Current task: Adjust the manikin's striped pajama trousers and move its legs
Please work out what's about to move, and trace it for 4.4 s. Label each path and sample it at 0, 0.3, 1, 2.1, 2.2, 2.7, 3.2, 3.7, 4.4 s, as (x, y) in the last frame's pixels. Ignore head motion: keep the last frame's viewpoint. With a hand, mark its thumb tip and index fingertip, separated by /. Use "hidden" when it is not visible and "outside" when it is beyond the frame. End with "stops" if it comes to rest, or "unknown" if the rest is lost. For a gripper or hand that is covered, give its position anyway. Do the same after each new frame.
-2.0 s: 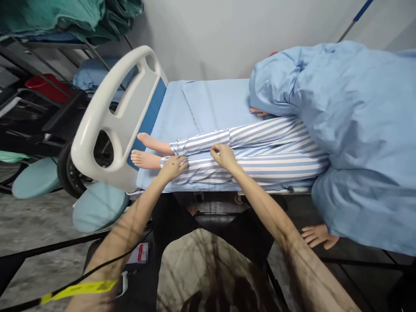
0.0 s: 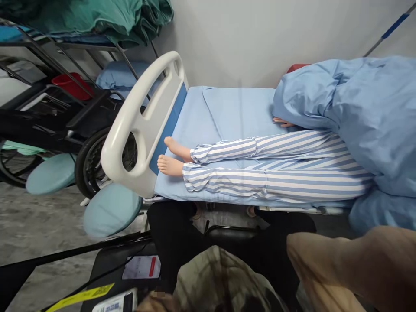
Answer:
blue and white striped pajama trousers: (276, 167) (276, 167) (270, 166) (266, 171) stops

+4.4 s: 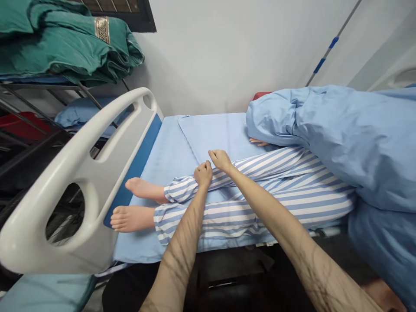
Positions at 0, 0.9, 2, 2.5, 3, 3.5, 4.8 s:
blue and white striped pajama trousers: (255, 192) (254, 194) (252, 191) (250, 190) stops
left hand: (206, 161)/(211, 169) (220, 159)/(222, 165) unknown
right hand: (210, 154)/(210, 164) (220, 158)/(221, 163) (239, 151)/(238, 156) (250, 144)/(248, 153) (254, 146)/(252, 152) (264, 141)/(263, 150) unknown

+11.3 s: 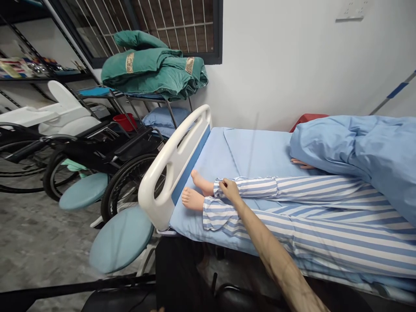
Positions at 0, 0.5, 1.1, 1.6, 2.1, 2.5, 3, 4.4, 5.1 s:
blue and white striped pajama trousers: (292, 212) (293, 212) (275, 207) (279, 210) (282, 211) (283, 212) (283, 212) (289, 212) (286, 209)
right hand: (221, 183)/(224, 188) (219, 182)/(221, 186) (221, 184)/(224, 188) (222, 185)/(225, 189) (222, 185)/(225, 189) (222, 185)/(225, 189) (223, 185)/(226, 189) (218, 185)/(220, 189) (225, 169)/(230, 177)

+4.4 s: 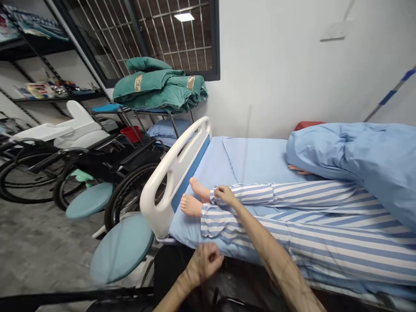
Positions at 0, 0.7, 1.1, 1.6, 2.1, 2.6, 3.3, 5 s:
left hand: (223, 255)/(216, 263) (227, 182)/(228, 185) (227, 178)/(229, 184) (229, 176)/(232, 182) (234, 177)/(234, 184) (247, 175)/(248, 179) (254, 166)/(258, 173) unknown
right hand: (218, 190)/(220, 194) (224, 175)/(228, 182) (229, 174)/(231, 183) (233, 172)/(229, 180) (245, 175)/(243, 181) (250, 171)/(246, 178) (262, 172)/(258, 179) (282, 170)/(283, 175)

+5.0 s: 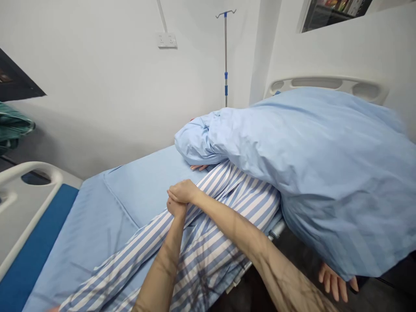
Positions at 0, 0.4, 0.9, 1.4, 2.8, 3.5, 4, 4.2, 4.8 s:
blue and white striped pajama trousers: (198, 238) (195, 233) (198, 232) (198, 230) (196, 228) (201, 235) (196, 239) (199, 237) (192, 241)
right hand: (170, 190)/(174, 193) (187, 175)/(190, 185) (189, 172)/(191, 179) (200, 166)/(197, 174) (203, 162)/(204, 168) (205, 163)/(207, 170) (106, 233)/(115, 244) (96, 256)/(102, 267) (104, 240)/(107, 253)

